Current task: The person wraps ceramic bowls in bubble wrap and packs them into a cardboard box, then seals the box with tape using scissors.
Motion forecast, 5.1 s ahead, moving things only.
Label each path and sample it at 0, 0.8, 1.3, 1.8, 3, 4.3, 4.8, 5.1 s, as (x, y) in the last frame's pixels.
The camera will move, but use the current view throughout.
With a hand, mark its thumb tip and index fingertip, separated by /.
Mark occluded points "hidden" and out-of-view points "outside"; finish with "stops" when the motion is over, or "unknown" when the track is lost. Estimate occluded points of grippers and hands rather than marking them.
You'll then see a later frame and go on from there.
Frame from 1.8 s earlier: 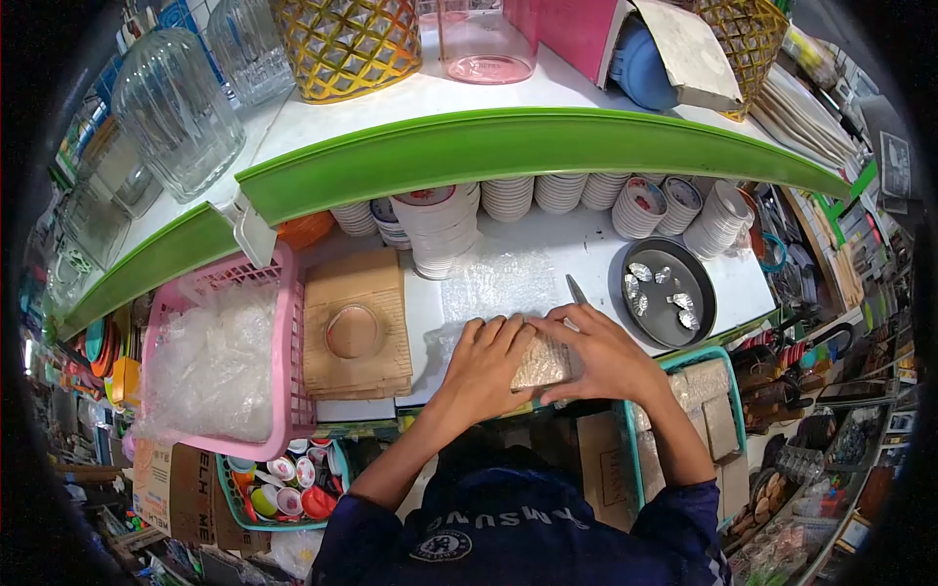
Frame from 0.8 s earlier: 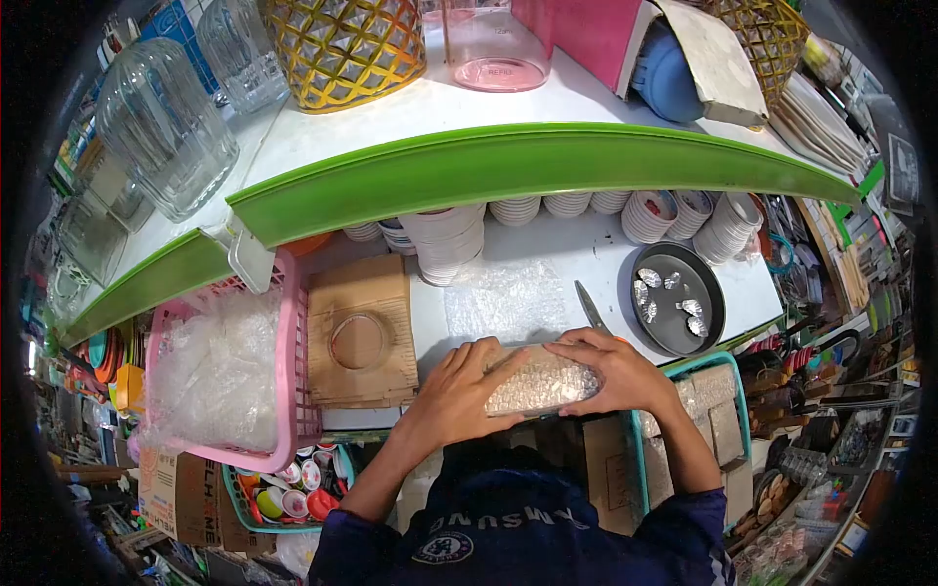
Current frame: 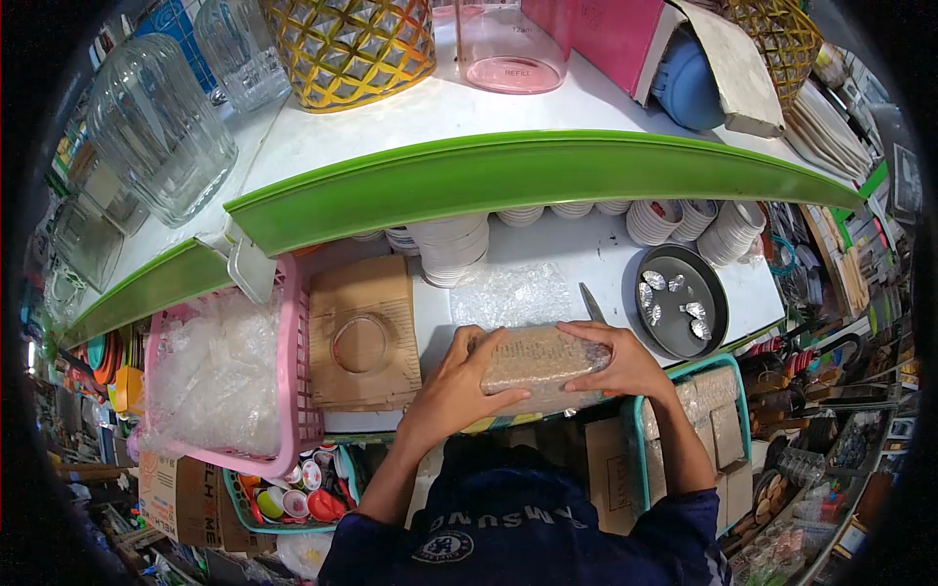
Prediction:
bubble-wrapped cardboard box: (542, 366) (536, 342) (530, 334) (530, 332) (527, 337) (542, 419) (545, 510) (556, 531)
clear bubble wrap sheet: (513, 302) (516, 291) (511, 284) (504, 285) (524, 328) (538, 409) (549, 501) (561, 523)
left hand: (526, 396)/(499, 331) (514, 325)/(476, 310) (514, 313)/(469, 311) (515, 313)/(466, 311) (511, 314)/(478, 282) (524, 462)/(500, 400) (517, 544)/(528, 475) (525, 559)/(545, 496)
right hand: (568, 391)/(561, 327) (558, 324)/(571, 327) (554, 312)/(558, 276) (518, 276)/(515, 261) (552, 371)/(535, 295) (576, 435)/(571, 419) (566, 536)/(564, 519) (565, 560)/(569, 539)

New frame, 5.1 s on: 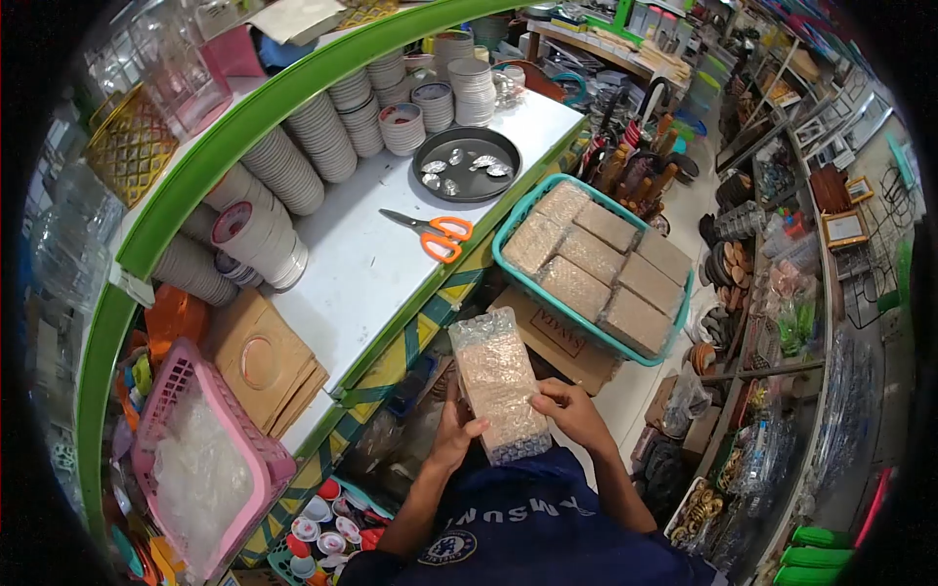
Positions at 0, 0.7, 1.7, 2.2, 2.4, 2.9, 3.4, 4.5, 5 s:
bubble-wrapped cardboard box: (498, 385) (572, 335) (612, 209) (609, 217) (612, 217) (610, 216) (614, 208) (603, 212) (603, 212)
clear bubble wrap sheet: (495, 375) (571, 325) (608, 205) (605, 213) (608, 213) (607, 212) (609, 202) (599, 208) (599, 208)
left hand: (486, 422)/(469, 369) (574, 356)/(544, 313) (592, 195)/(581, 208) (591, 203)/(576, 219) (595, 202)/(579, 217) (588, 206)/(573, 214) (573, 206)/(559, 198) (295, 384)/(275, 365) (296, 384)/(269, 366)
right hand: (529, 401)/(524, 387) (601, 354)/(595, 334) (634, 198)/(631, 206) (629, 208)/(626, 215) (631, 208)/(625, 215) (633, 202)/(623, 200) (643, 185)/(642, 179) (305, 350)/(309, 344) (310, 341)/(314, 333)

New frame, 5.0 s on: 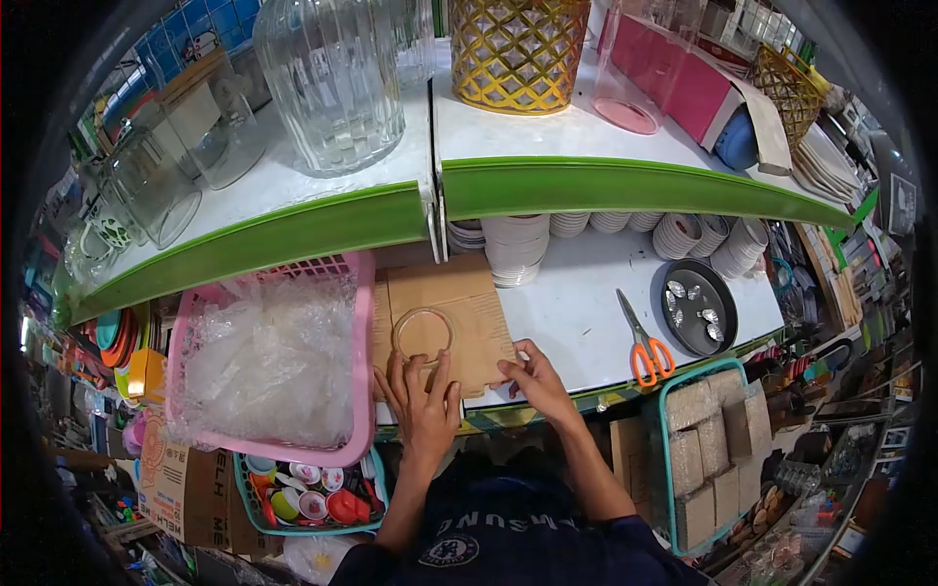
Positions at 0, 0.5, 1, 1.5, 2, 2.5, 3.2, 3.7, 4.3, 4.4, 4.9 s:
small brown cardboard box: (444, 327) (481, 345) (553, 353) (581, 363) (581, 338) stops
clear tape roll: (422, 335) (410, 338) (403, 335) stops
left hand: (454, 388)/(445, 354) (457, 398)/(436, 355) (467, 397)/(451, 357) (527, 367)/(507, 350) (532, 359)/(512, 339) (573, 382)/(490, 335) (561, 394)/(524, 338) (554, 389)/(536, 337) (557, 384)/(546, 340) stops
right hand: (499, 362)/(503, 356) (550, 356)/(543, 346) (628, 365)/(614, 352) (646, 366)/(645, 347) (599, 353)/(648, 304) (599, 353)/(625, 316) (603, 372)/(626, 321) (598, 377)/(631, 313) (582, 377)/(611, 322) (592, 374)/(620, 319) (590, 374)/(621, 329)

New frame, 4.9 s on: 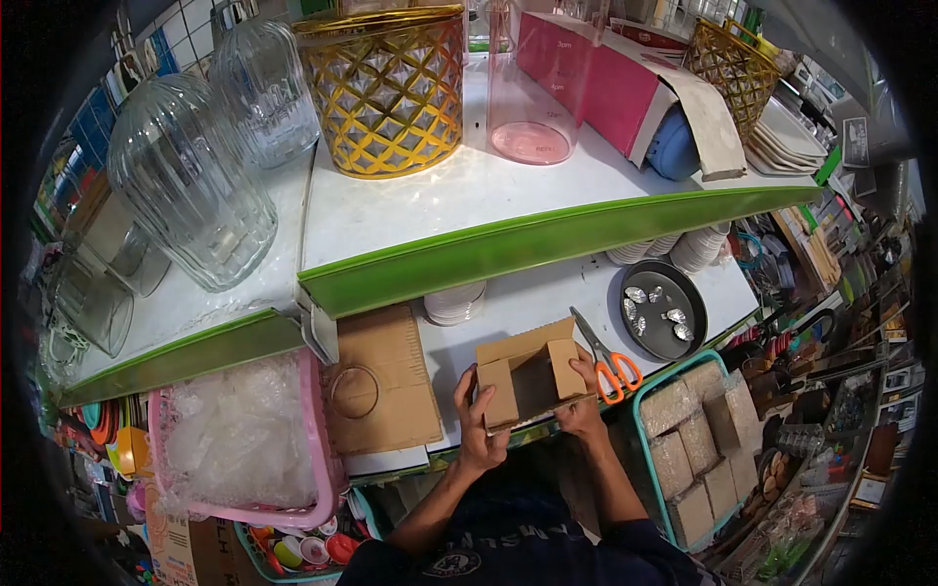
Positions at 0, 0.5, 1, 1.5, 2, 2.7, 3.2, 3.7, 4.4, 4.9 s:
clear tape roll: (353, 391) (353, 391) (353, 391) (353, 391) (353, 391) (355, 391) (405, 395) (488, 422) (491, 420) (484, 430)
left hand: (507, 421)/(491, 385) (501, 430)/(492, 384) (500, 426)/(496, 386) (496, 408)/(482, 381) (502, 408)/(486, 380) (409, 416)/(395, 388) (407, 433)/(402, 409) (493, 469)/(480, 450) (509, 460)/(501, 452) (508, 464)/(502, 450)
right hand: (545, 408)/(571, 358) (564, 410)/(569, 360) (576, 402)/(568, 360) (573, 400)/(572, 357) (573, 398)/(573, 353) (579, 371)/(574, 343) (570, 371)/(581, 335) (536, 445)/(531, 416) (505, 468)/(498, 447) (529, 454)/(526, 438)

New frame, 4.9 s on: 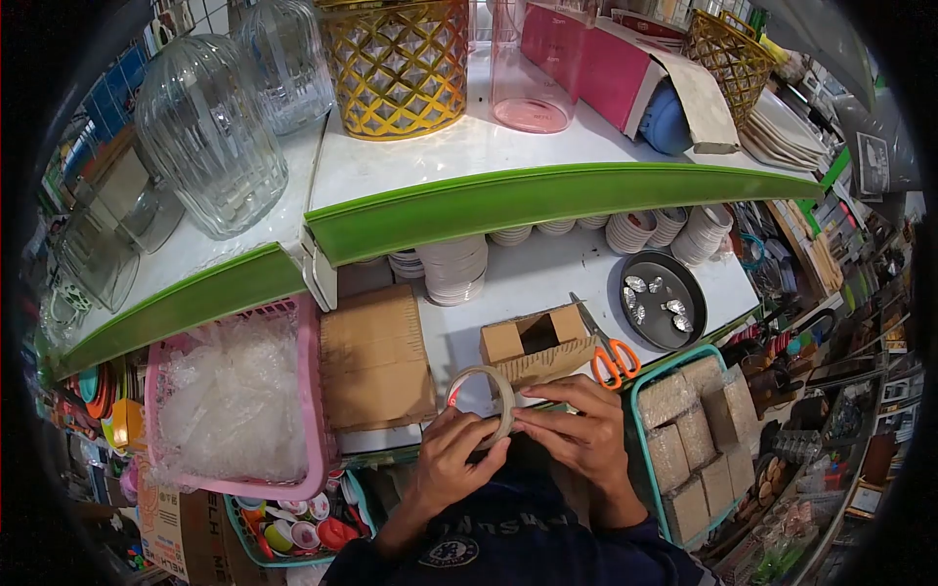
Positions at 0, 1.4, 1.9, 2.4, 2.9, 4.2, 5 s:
clear tape roll: (479, 406) (463, 395) (459, 395) (460, 400) (463, 402) (471, 419) (496, 426)
left hand: (502, 439)/(497, 424) (497, 431)/(479, 427) (493, 426)/(475, 426) (489, 425)/(478, 426) (493, 434)/(483, 426) (486, 426)/(471, 393) (481, 425)/(483, 417)
right hand: (523, 428)/(520, 409) (486, 429)/(478, 414) (482, 433)/(473, 417) (483, 435)/(474, 419) (506, 428)/(504, 415) (492, 423)/(496, 415) (527, 425)/(527, 410)

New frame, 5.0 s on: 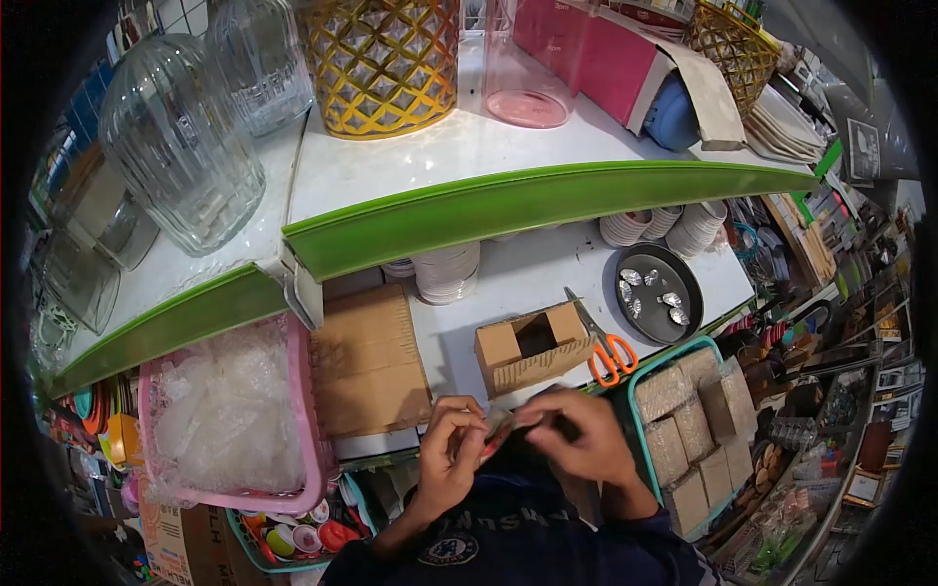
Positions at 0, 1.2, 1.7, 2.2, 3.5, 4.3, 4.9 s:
clear tape roll: (495, 434) (432, 416) (438, 423) (443, 426) (360, 377) (369, 369) (369, 369)
orange-handled scissors: (602, 341) (634, 380) (540, 430) (526, 427) (630, 339) (593, 339) (597, 341)
left hand: (480, 430)/(481, 423) (417, 406)/(426, 408) (419, 405)/(427, 407) (430, 408)/(436, 410) (438, 416)/(394, 363) (468, 419)/(418, 359) (501, 422)/(457, 360)
right hand: (528, 432)/(527, 416) (614, 391)/(629, 351) (570, 462)/(554, 407) (548, 452)/(536, 402) (632, 370)/(644, 335) (597, 360)/(608, 335) (606, 361)/(615, 342)

